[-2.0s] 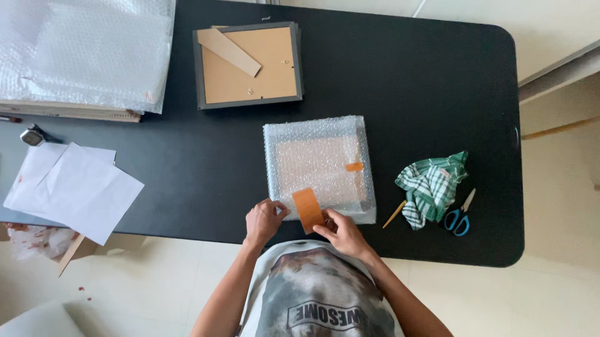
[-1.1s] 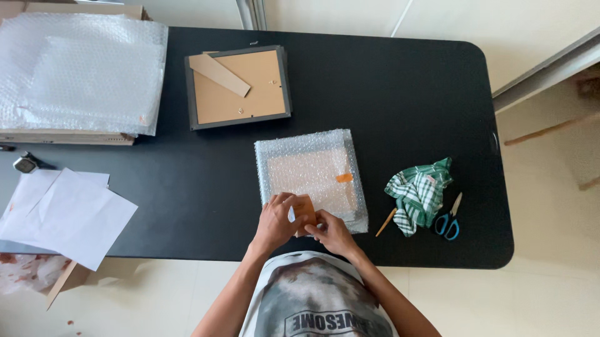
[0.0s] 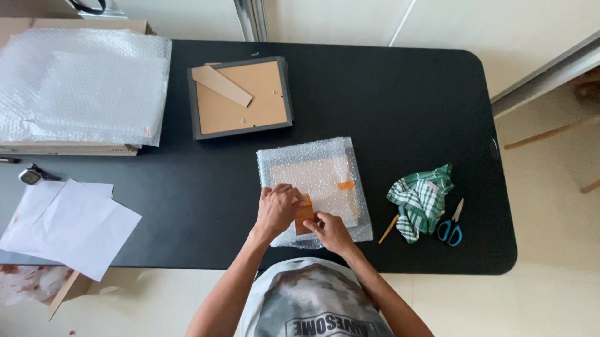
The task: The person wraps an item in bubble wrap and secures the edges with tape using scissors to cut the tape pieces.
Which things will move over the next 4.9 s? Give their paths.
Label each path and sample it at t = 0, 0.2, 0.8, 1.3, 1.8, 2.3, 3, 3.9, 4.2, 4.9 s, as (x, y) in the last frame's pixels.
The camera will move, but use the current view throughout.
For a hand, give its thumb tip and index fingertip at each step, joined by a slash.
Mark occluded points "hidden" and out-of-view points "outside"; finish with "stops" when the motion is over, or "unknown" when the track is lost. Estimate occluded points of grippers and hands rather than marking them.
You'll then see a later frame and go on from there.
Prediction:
blue-handled scissors: (453, 224) (453, 224) (453, 218) (452, 225) (361, 210) (333, 206) (324, 204) stops
left hand: (299, 204)/(300, 202) (300, 201)/(300, 200) (301, 215)/(301, 193) (302, 212)/(299, 195) (299, 216)/(298, 195) (299, 216)/(299, 196) (302, 216)/(300, 195) (299, 212)/(299, 193) stops
right hand: (304, 222)/(313, 225) (303, 217)/(313, 222) (439, 221)/(446, 221) (447, 229)/(450, 233) (361, 217)/(362, 202) (337, 224)/(345, 199) (326, 217)/(333, 196) (324, 223)/(334, 200) stops

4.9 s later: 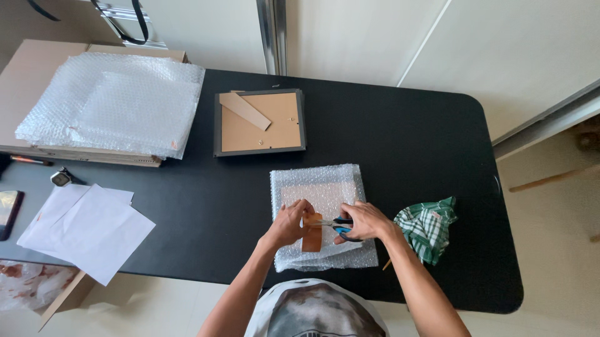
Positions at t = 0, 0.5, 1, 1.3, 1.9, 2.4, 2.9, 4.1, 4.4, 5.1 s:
brown tape roll: (311, 233) (311, 233) (311, 234) (311, 234) (310, 233) (310, 233) (310, 235) (246, 234) stops
blue-handled scissors: (335, 224) (334, 225) (326, 223) (324, 224) (348, 227) (414, 221) (412, 228) stops
small piece of brown tape: hidden hidden hidden hidden (310, 209) (312, 208) (312, 213) (298, 256) (298, 253) (303, 271)
left hand: (309, 229)/(312, 214) (309, 230)/(310, 213) (310, 230)/(311, 213) (309, 231)/(310, 213) (308, 231)/(309, 206) (307, 231)/(311, 206) (306, 232)/(312, 207) (258, 250)/(262, 243) (281, 281)/(288, 265) (287, 263)/(287, 253)
right hand: (333, 245)/(347, 223) (332, 246)/(346, 220) (323, 241)/(336, 219) (326, 236)/(332, 220) (353, 243)/(361, 225) (409, 225)/(419, 231) (315, 216)/(320, 215) (316, 277)/(302, 259) (319, 271)/(304, 258) (306, 270)/(315, 268)

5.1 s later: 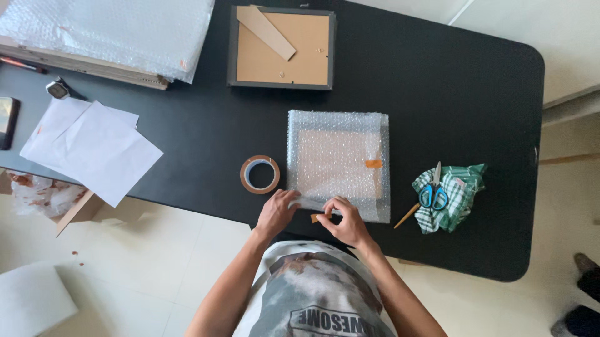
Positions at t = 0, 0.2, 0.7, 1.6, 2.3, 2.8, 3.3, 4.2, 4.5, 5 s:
small piece of brown tape: (315, 218) (311, 211) (303, 211) hidden hidden (302, 200) stops
left hand: (297, 208)/(298, 198) (297, 201)/(295, 200) (296, 202)/(296, 200) (297, 201)/(297, 200) (299, 202)/(299, 197) (298, 205)/(299, 197) (306, 214)/(304, 198) (334, 223)/(341, 217) (346, 232)/(352, 217) (354, 216)/(352, 212)
right hand: (318, 217)/(328, 216) (314, 215)/(320, 209) (304, 209)/(307, 205) (301, 203)/(304, 194) (302, 194)/(302, 191) (304, 188)/(309, 185) (324, 213)/(335, 201) (356, 223)/(356, 221) (358, 224)/(358, 221) (372, 216)/(374, 215)

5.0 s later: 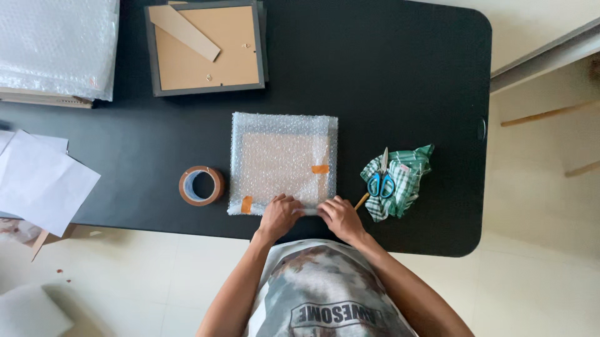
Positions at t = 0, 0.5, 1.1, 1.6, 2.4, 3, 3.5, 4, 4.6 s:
brown tape roll: (202, 185) (202, 185) (202, 185) (207, 179) (294, 190) (294, 189) stops
left hand: (302, 214)/(300, 210) (306, 206)/(303, 206) (234, 197)/(242, 188) (210, 197)/(215, 179) (302, 187)/(301, 176) (299, 176)/(299, 176) (304, 180)/(302, 177) (306, 178)/(310, 170) (298, 191)/(308, 169)
right hand: (318, 213)/(320, 211) (318, 215)/(320, 214) (303, 209)/(305, 202) (302, 209)/(305, 202) (304, 210)/(310, 200) (290, 206)/(302, 198) (294, 200)/(304, 197) (298, 200)/(306, 203) (292, 200)/(302, 198)

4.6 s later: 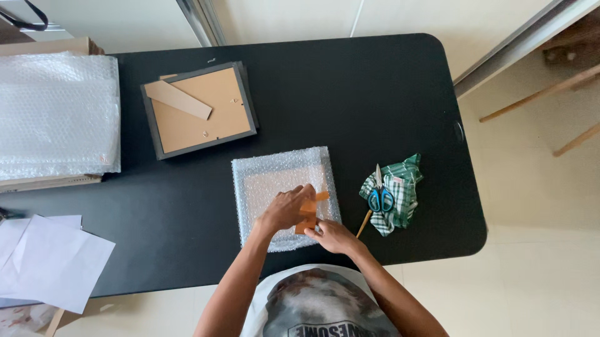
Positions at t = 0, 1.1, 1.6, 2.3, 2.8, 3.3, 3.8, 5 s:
brown tape roll: (305, 217) (303, 215) (305, 216) (305, 217) (304, 216) (305, 218) (304, 213) (217, 214)
blue-handled scissors: (380, 191) (370, 194) (344, 205) (338, 204) (358, 187) (371, 190) stops
small piece of brown tape: hidden hidden hidden (307, 200) (305, 194) (307, 196) (316, 199) (326, 208)
left hand: (306, 220)/(311, 199) (302, 220)/(311, 193) (304, 221)/(313, 194) (303, 220)/(313, 194) (304, 218)/(311, 187) (304, 225)/(309, 191) (303, 215)/(297, 172) (230, 230)/(227, 217)
right hand: (302, 230)/(311, 227) (375, 212)/(374, 202) (343, 223)/(348, 206) (342, 220)/(345, 207) (355, 202)/(367, 194) (318, 202)/(322, 187) (323, 204)/(328, 204) (327, 231)/(330, 212)

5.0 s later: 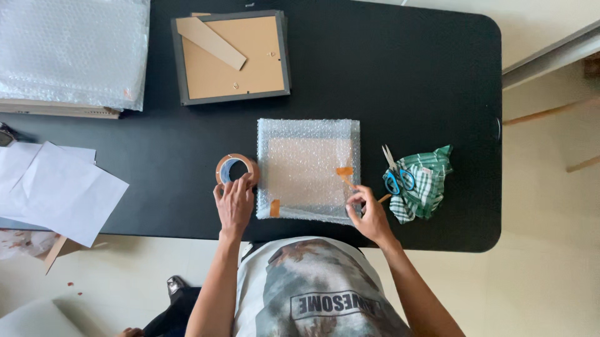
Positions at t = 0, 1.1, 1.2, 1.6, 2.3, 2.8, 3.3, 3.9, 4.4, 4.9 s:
small piece of brown tape: (351, 184) (337, 199) (336, 198) (333, 201) (347, 195) (345, 191) (357, 184) (356, 216) (355, 208) (354, 206)
left hand: (248, 190)/(249, 177) (324, 225)/(322, 210) (327, 230)/(325, 214) (330, 221)/(328, 216) (334, 216)/(330, 215) (334, 215)/(334, 212) (339, 212)/(335, 211) stops
right hand: (348, 207)/(354, 189) (345, 223)/(342, 203) (345, 222)/(343, 202) (339, 222)/(337, 201) (344, 220)/(345, 193) (359, 223)/(351, 197) (359, 212)/(360, 191) (360, 218)/(364, 214) (356, 212)/(361, 208) (352, 213)/(357, 207)

